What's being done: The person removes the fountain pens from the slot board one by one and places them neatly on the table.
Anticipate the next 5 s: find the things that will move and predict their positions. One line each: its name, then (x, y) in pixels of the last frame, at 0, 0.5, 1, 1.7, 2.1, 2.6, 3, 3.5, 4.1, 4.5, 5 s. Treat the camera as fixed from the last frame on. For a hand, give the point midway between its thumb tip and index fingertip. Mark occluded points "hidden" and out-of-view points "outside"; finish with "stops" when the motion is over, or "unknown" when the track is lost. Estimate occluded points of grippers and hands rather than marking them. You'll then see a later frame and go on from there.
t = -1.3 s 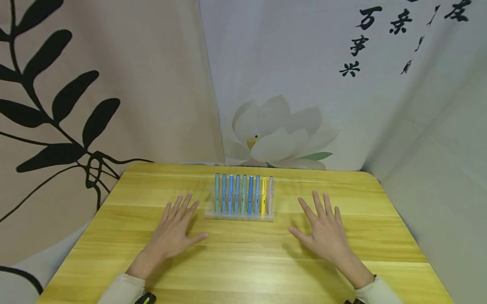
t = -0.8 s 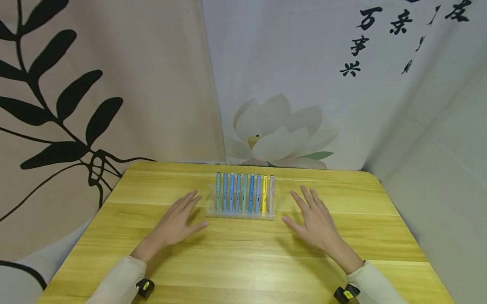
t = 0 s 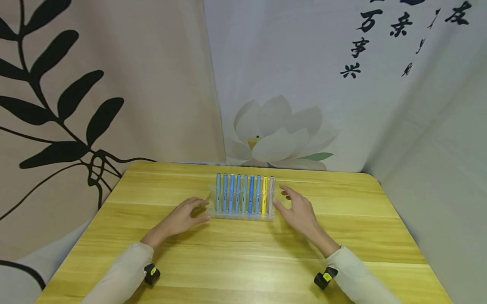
pale pink fountain pen: (271, 196) (271, 196) (271, 196) (276, 191) (283, 192) (294, 198) (299, 202) (303, 208) (304, 213) (303, 216) (301, 217)
right hand: (272, 192) (267, 189) (266, 189) (271, 183) (279, 185) (288, 188) (293, 192) (297, 199) (298, 203) (297, 206) (296, 207)

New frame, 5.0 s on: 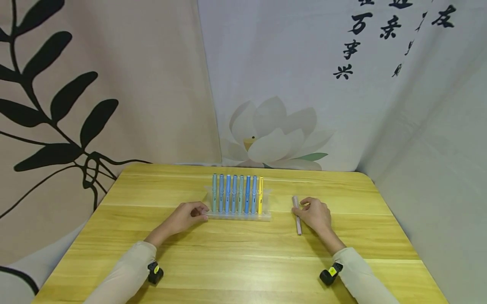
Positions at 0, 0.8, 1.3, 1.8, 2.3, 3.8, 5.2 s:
yellow fountain pen: (260, 196) (260, 196) (260, 196) (260, 196) (260, 196) (276, 191) (304, 206)
right hand: (292, 206) (280, 197) (266, 198) (256, 196) (255, 195) (271, 189) (298, 202)

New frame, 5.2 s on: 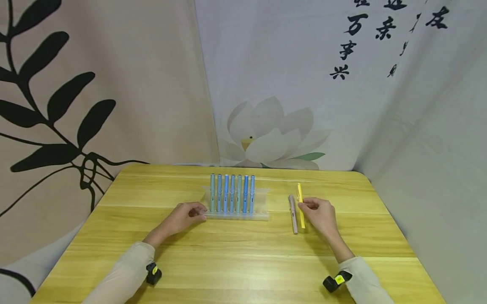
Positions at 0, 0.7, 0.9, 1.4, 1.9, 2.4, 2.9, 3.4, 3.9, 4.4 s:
yellow fountain pen: (301, 205) (303, 210) (303, 211) (302, 213) (300, 215) stops
right hand: (296, 202) (298, 207) (298, 208) (296, 208) (296, 208) (289, 199) (272, 194) (258, 197) (249, 196) (246, 195)

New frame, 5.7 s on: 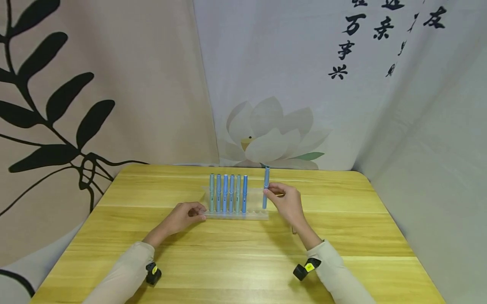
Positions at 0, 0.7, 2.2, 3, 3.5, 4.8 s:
light blue fountain pen: (266, 188) (285, 188) (308, 207) (307, 213) (306, 213) (305, 219)
right hand: (261, 188) (280, 188) (302, 205) (301, 209) (300, 209) (279, 195)

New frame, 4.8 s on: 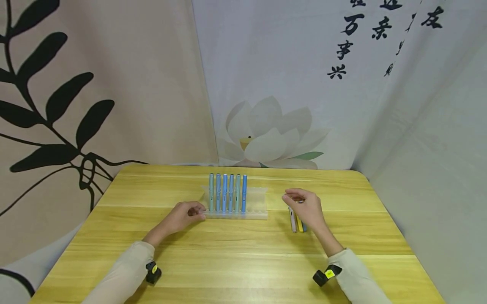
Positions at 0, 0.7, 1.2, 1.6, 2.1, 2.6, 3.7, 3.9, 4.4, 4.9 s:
deep blue fountain pen: (244, 194) (244, 194) (244, 194) (244, 194) (244, 193) (246, 192) (274, 186) (280, 188) (293, 189) (304, 195)
right hand: (279, 195) (253, 195) (242, 195) (239, 194) (239, 195) (241, 191) (268, 185) (274, 186) (287, 187) (297, 192)

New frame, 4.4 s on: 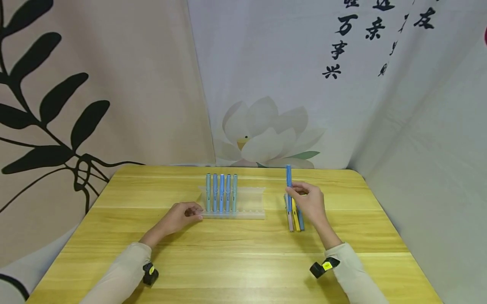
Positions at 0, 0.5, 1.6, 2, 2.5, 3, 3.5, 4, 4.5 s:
deep blue fountain pen: (289, 188) (300, 194) (308, 209) (308, 210) (306, 212) stops
right hand: (283, 186) (294, 191) (302, 206) (301, 207) (300, 208) (292, 197) (270, 193) (250, 196) (237, 197)

